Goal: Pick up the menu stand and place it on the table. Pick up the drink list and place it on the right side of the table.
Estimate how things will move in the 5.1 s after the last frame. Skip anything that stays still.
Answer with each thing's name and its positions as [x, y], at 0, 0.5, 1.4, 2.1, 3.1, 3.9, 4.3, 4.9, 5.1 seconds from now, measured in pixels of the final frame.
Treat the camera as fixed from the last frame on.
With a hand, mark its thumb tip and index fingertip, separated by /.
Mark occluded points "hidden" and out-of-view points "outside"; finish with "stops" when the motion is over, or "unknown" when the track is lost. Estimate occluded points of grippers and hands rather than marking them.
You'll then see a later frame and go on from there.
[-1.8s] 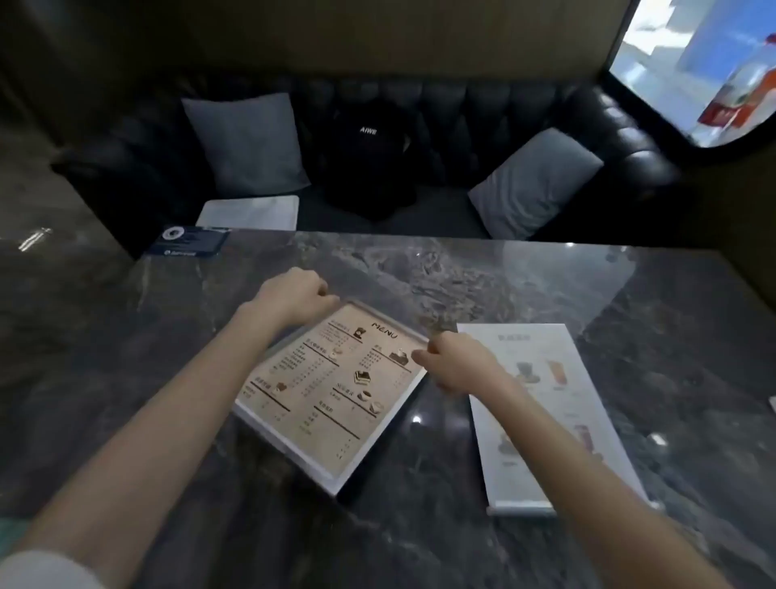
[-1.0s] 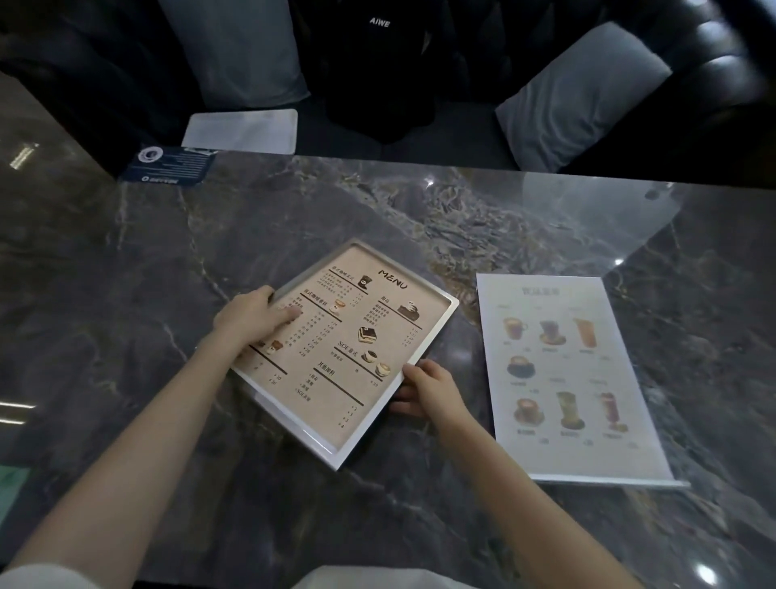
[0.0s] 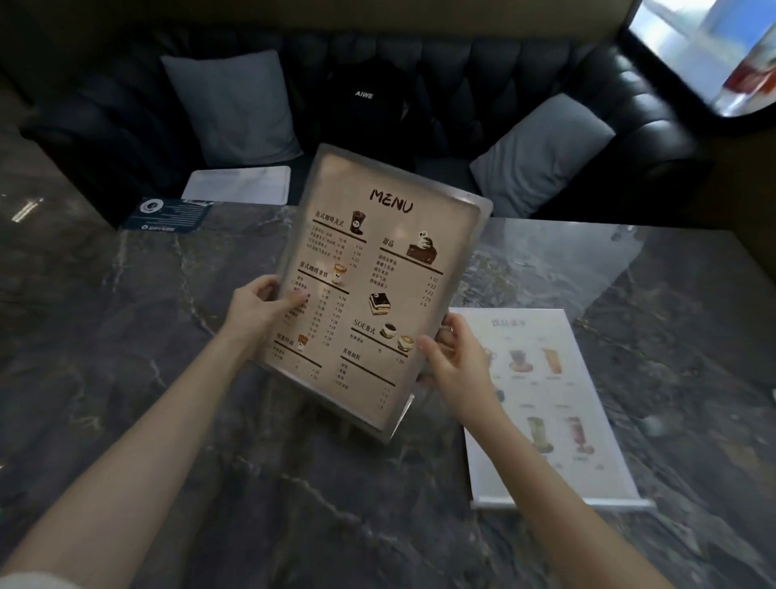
brown metal-framed menu stand: [360, 298] [372, 312] [359, 320] stops
white acrylic drink list: [533, 396] [533, 396] [533, 396] [533, 396] [520, 387] [546, 352] [606, 347] outside outside
left hand: [309, 293]/[299, 286] [320, 315]/[314, 297] [304, 323]/[305, 312] [475, 434]/[466, 400] [505, 444]/[473, 412] [551, 380]/[526, 357] [664, 339]/[637, 321] outside outside
right hand: [421, 334]/[423, 320] [426, 369]/[426, 343] [415, 379]/[418, 375] [592, 419]/[592, 376] [610, 476]/[618, 444] [655, 442]/[646, 431] [745, 459]/[732, 454] outside outside

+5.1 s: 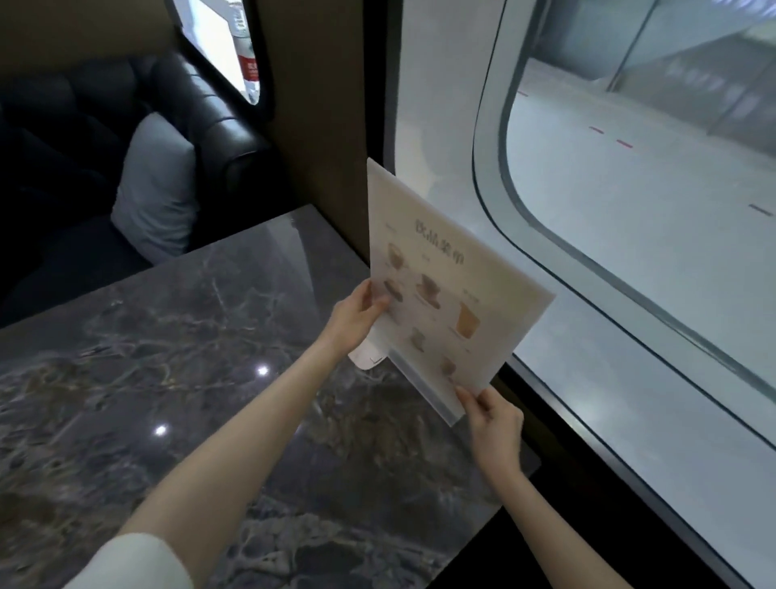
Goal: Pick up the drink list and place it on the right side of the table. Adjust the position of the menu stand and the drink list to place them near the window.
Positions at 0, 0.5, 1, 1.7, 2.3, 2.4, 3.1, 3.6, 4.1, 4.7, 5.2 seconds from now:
brown metal-framed menu stand: outside outside outside outside outside outside outside outside outside [92, 334] [268, 254]
white acrylic drink list: [434, 304] [456, 304] [455, 305] [460, 310] stops
left hand: [391, 295]/[380, 277] [417, 294]/[411, 277] [416, 308]/[406, 297] [264, 421]/[258, 420] outside outside outside outside outside outside/[31, 337] [193, 238]/[211, 251]
right hand: [460, 389]/[457, 399] [473, 388]/[471, 398] [472, 398]/[481, 405] [310, 410]/[321, 383] outside outside outside outside outside [185, 405]/[179, 374] [324, 316]/[323, 301]

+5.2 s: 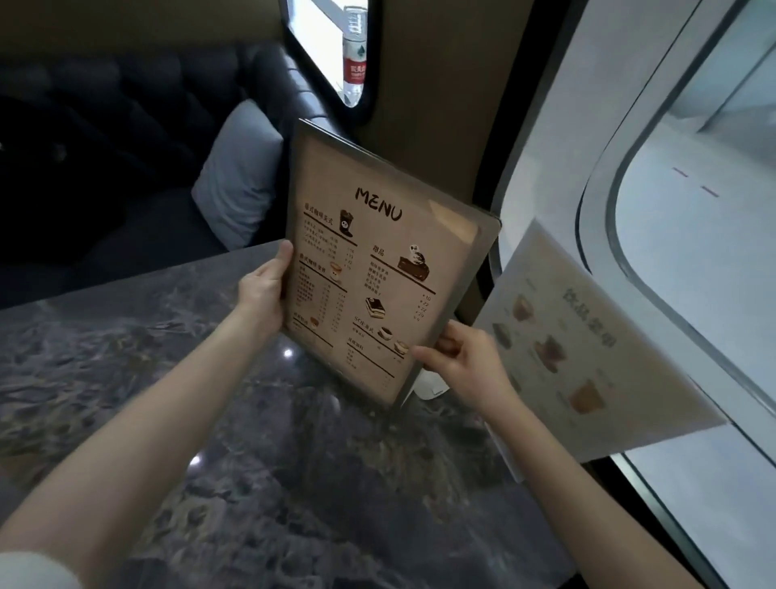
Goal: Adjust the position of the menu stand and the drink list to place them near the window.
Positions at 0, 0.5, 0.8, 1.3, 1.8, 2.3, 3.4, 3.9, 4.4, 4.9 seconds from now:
brown metal-framed menu stand: [366, 273] [410, 242] [410, 241] [413, 243] [415, 248] [417, 255] [419, 248] [429, 241] [447, 236] [453, 234]
left hand: [293, 243]/[306, 257] [352, 209]/[364, 221] [362, 210]/[372, 222] [369, 215]/[378, 226] [381, 237]/[374, 238] [388, 283]/[383, 305] [378, 303]/[392, 304] [389, 303]/[407, 302] [403, 295]/[422, 296] [406, 291]/[422, 290]
right hand: [413, 349]/[412, 332] [434, 313]/[435, 295] [425, 315]/[426, 302] [422, 315]/[423, 301] [423, 315]/[427, 308] [442, 259]/[445, 257] [468, 206]/[471, 216] [479, 197]/[482, 211] [500, 193]/[501, 205] [508, 192]/[507, 204]

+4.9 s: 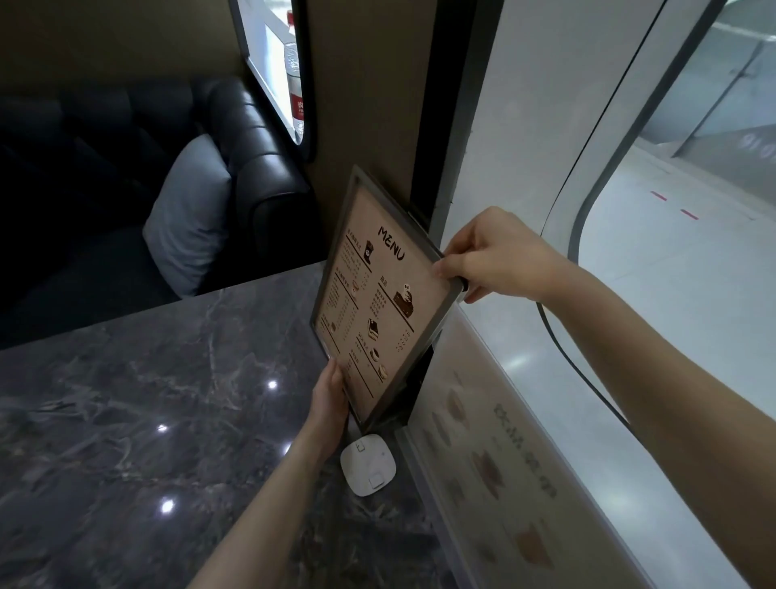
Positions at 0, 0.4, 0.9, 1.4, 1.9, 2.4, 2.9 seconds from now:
brown metal-framed menu stand: [375, 305] [375, 308] [385, 333] stops
white acrylic drink list: [493, 476] [493, 476] [490, 470] [495, 466] [476, 455] [482, 441] [482, 442]
left hand: [338, 360]/[361, 355] [351, 364]/[368, 368] [433, 477]/[417, 433] [453, 529]/[422, 459] [419, 521]/[393, 467] [417, 512]/[397, 461] [418, 512]/[396, 461]
right hand: [430, 260]/[431, 273] [427, 257]/[430, 266] [476, 297]/[472, 296] [525, 369]/[518, 382] [511, 357]/[505, 368] [518, 342]/[510, 349] [518, 340]/[507, 348]

